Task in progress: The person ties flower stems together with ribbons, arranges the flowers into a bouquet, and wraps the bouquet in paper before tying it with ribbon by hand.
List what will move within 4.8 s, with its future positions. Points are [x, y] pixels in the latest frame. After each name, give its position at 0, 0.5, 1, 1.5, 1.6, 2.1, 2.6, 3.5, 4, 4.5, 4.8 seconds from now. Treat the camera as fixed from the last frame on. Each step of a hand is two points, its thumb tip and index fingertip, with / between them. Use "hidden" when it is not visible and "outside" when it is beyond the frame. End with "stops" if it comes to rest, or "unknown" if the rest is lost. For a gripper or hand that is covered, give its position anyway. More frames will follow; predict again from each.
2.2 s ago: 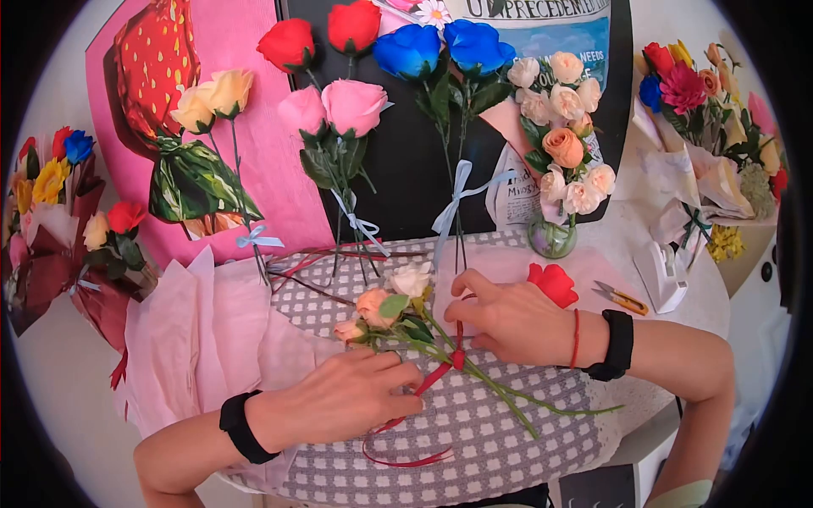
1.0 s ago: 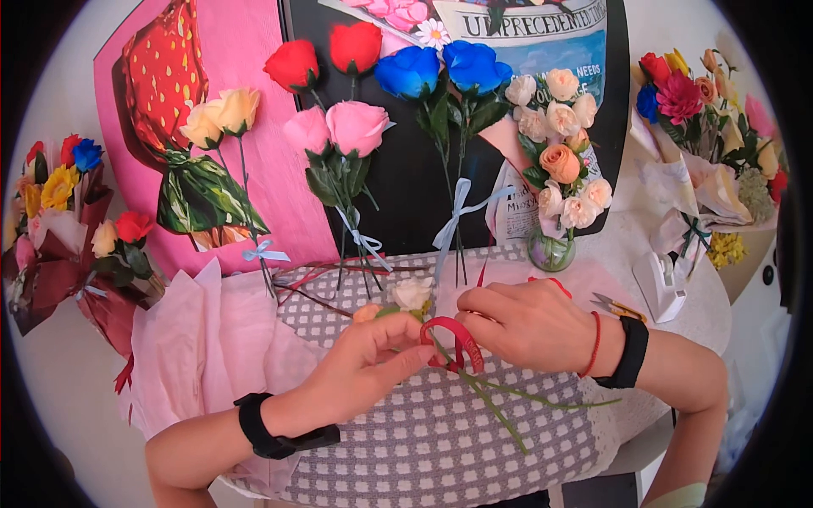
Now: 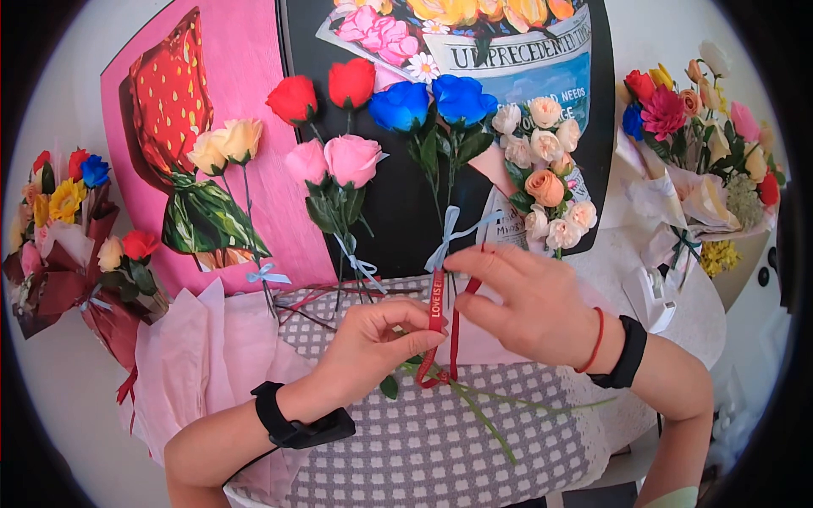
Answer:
bunch of peach and white roses: [417, 364] [417, 364] [417, 364] [417, 364] [417, 364] [417, 364] [421, 351] [427, 345] [436, 346] stops
red ribbon with gold lettering: [442, 337] [445, 333] [452, 322] [446, 313] [447, 312] [450, 314] [452, 307] [436, 331] [439, 337] stops
left hand: [437, 337]/[439, 336] [444, 337]/[449, 333] [453, 317]/[460, 314] [444, 301]/[449, 292] [446, 301]/[453, 294] [411, 352]/[427, 323] [441, 368]/[444, 365] [446, 356]/[457, 356] [449, 361]/[458, 361] [444, 352]/[451, 357] [444, 356]/[451, 360]
right hand: [480, 316]/[484, 308] [482, 295]/[487, 284] [482, 297]/[483, 281] [459, 327]/[457, 309] [449, 330]/[453, 324] [439, 320]/[455, 327] [439, 286]/[440, 309] [459, 349]/[466, 345] [469, 378]/[469, 382] [459, 382]/[456, 379] [453, 374]/[462, 372]

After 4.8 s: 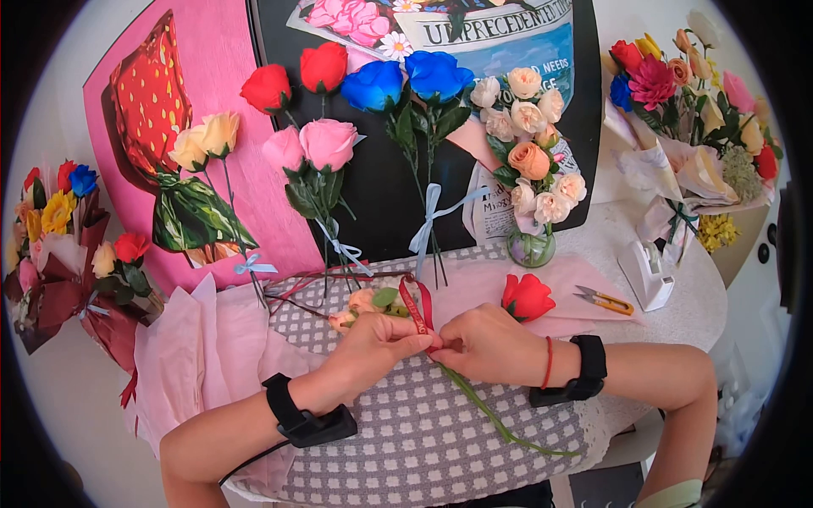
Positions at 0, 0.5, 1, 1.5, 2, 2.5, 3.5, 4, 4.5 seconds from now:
red ribbon with gold lettering: [424, 321] [423, 326] [424, 325] [425, 327] [424, 321] [420, 327] [421, 333] [424, 348] [433, 345]
left hand: [430, 339]/[439, 342] [420, 339]/[424, 355] [422, 332]/[426, 353] [424, 336]/[426, 356] [424, 333]/[419, 359] [425, 326]/[419, 365] [421, 330]/[424, 354] [418, 334]/[418, 329] [427, 350]/[428, 340]
right hand: [441, 356]/[451, 354] [442, 344]/[454, 354] [446, 332]/[452, 335] [427, 326]/[436, 330] [418, 319]/[429, 327] [430, 312]/[427, 310] [432, 343]/[438, 342] [436, 343]/[444, 340] [440, 337]/[444, 333]

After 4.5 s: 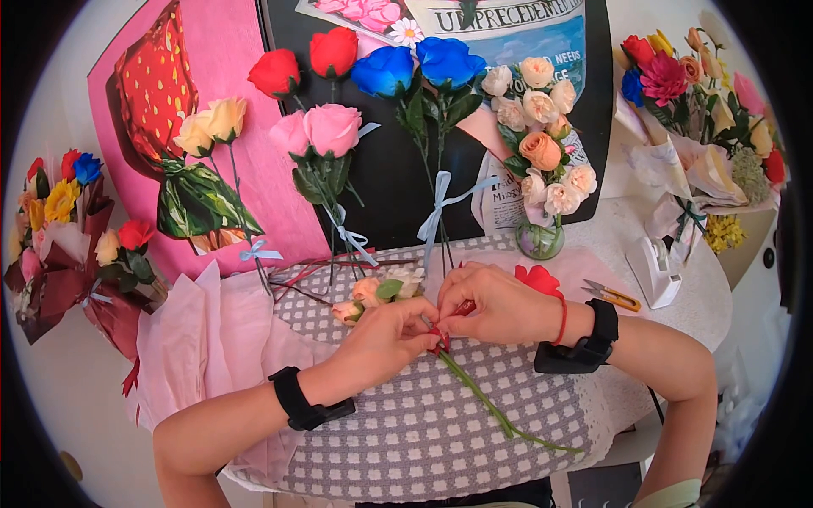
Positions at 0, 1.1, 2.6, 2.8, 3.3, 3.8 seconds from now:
left hand: [433, 340]/[435, 330] [420, 334]/[414, 329] [351, 376]/[355, 373] [393, 369]/[388, 352] [411, 360]/[406, 358] [400, 369]/[396, 369]
right hand: [448, 327]/[451, 323] [449, 326]/[452, 322] [466, 327]/[469, 329] [454, 338]/[457, 335] [456, 325]/[456, 329] [462, 329]/[464, 332]

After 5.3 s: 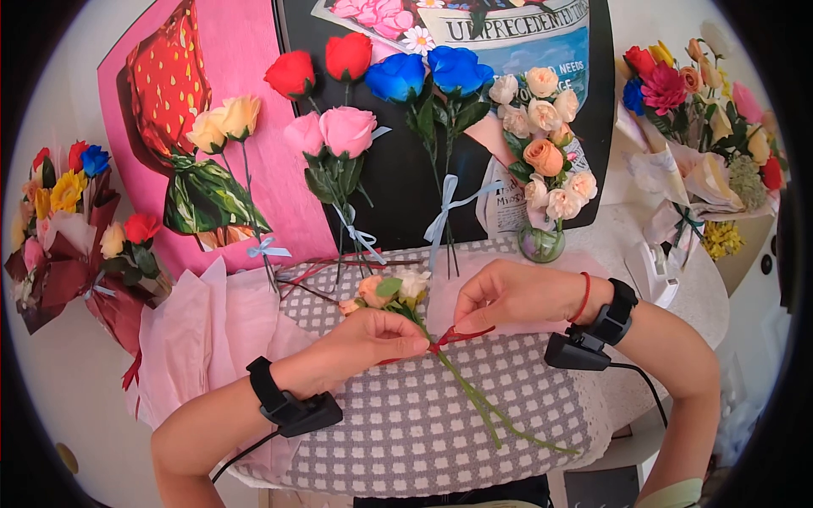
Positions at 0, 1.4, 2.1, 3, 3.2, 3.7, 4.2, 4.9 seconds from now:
red ribbon with gold lettering: [437, 345] [435, 342] [427, 332] [429, 337] [426, 337] [426, 340] [426, 343] [421, 345]
left hand: [426, 347]/[427, 350] [424, 346]/[421, 353] [418, 320]/[428, 321] [421, 333]/[429, 324] [420, 332]/[424, 324] [424, 335]/[426, 329] [421, 323]/[427, 328] [418, 328]/[413, 333]
right hand: [462, 330]/[463, 338] [450, 305]/[443, 316] [442, 316]/[426, 311] [430, 332]/[436, 333] [429, 335]/[434, 344] [428, 341]/[431, 347] [431, 328]/[437, 327] [437, 345]/[439, 344]

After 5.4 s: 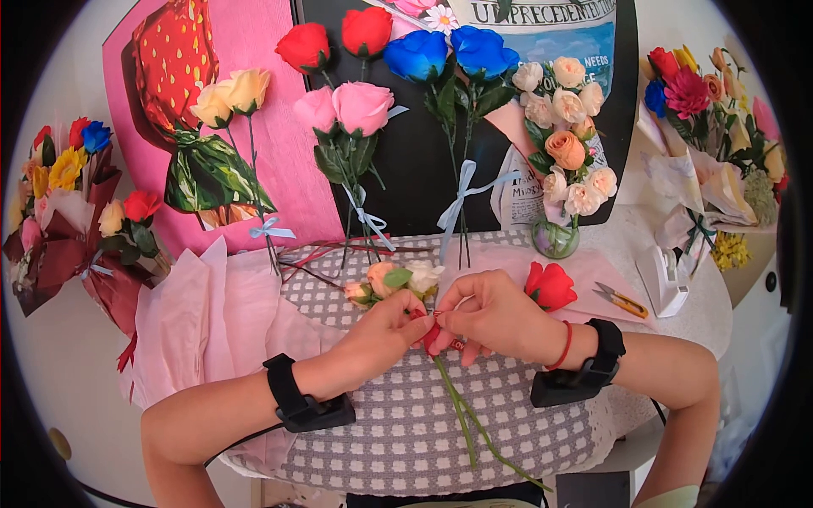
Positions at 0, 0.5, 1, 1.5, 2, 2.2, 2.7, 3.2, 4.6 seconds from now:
red ribbon with gold lettering: [428, 333] [426, 339] [429, 337] [441, 339] [442, 344] [438, 341] stops
left hand: [432, 318]/[428, 324] [428, 338]/[422, 328] [420, 338]/[424, 320] [424, 339]/[433, 324] [423, 342]/[436, 330] [423, 339]/[427, 326] [409, 346]/[406, 340] [406, 364]/[403, 360] [427, 346]/[425, 350]
right hand: [442, 320]/[444, 326] [450, 351]/[445, 348] [444, 328]/[442, 317] [438, 328]/[438, 339] [434, 330]/[430, 338] [434, 329]/[430, 334] [441, 320]/[439, 323] [451, 313]/[465, 317] [453, 308]/[462, 320]

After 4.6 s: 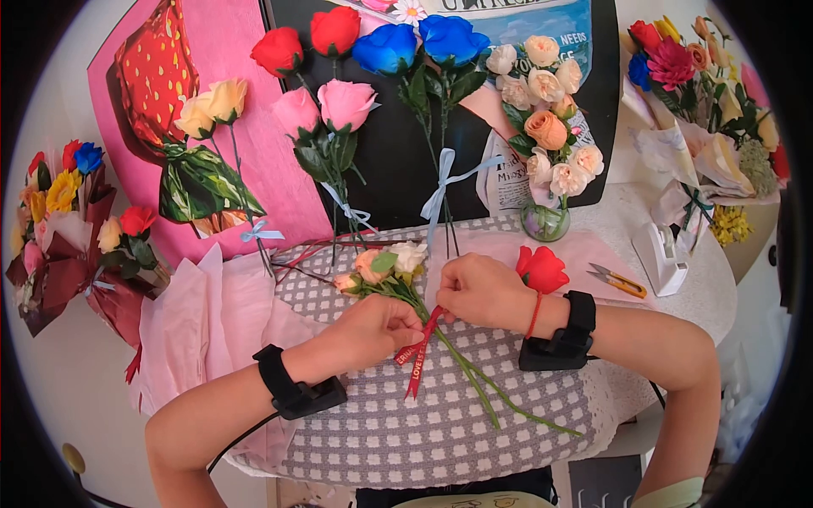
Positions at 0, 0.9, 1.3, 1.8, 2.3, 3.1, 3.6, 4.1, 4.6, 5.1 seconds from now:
bunch of peach and white roses: [409, 298] [409, 298] [409, 298] [409, 298] [413, 305] [415, 308] [408, 318] [340, 322] [241, 77] [237, 120]
red ribbon with gold lettering: [428, 329] [429, 324] [430, 329] [431, 328] [434, 327] [434, 329] [429, 335] [390, 330] [316, 171] [318, 201]
left hand: [417, 337]/[416, 341] [418, 327]/[413, 332] [416, 336]/[411, 344] [418, 341]/[410, 347] [435, 339]/[431, 325] [435, 334]/[437, 331] [399, 333]/[400, 339] [365, 297]/[389, 306] [273, 133]/[288, 99] [282, 157]/[291, 128]
right hand: [441, 298]/[451, 309] [433, 306]/[443, 306] [446, 312]/[461, 311] [447, 312]/[461, 309] [473, 317]/[471, 319] [479, 329]/[479, 333] [446, 356]/[470, 354] [414, 375]/[427, 375] [326, 230]/[349, 239] [337, 237]/[354, 226]

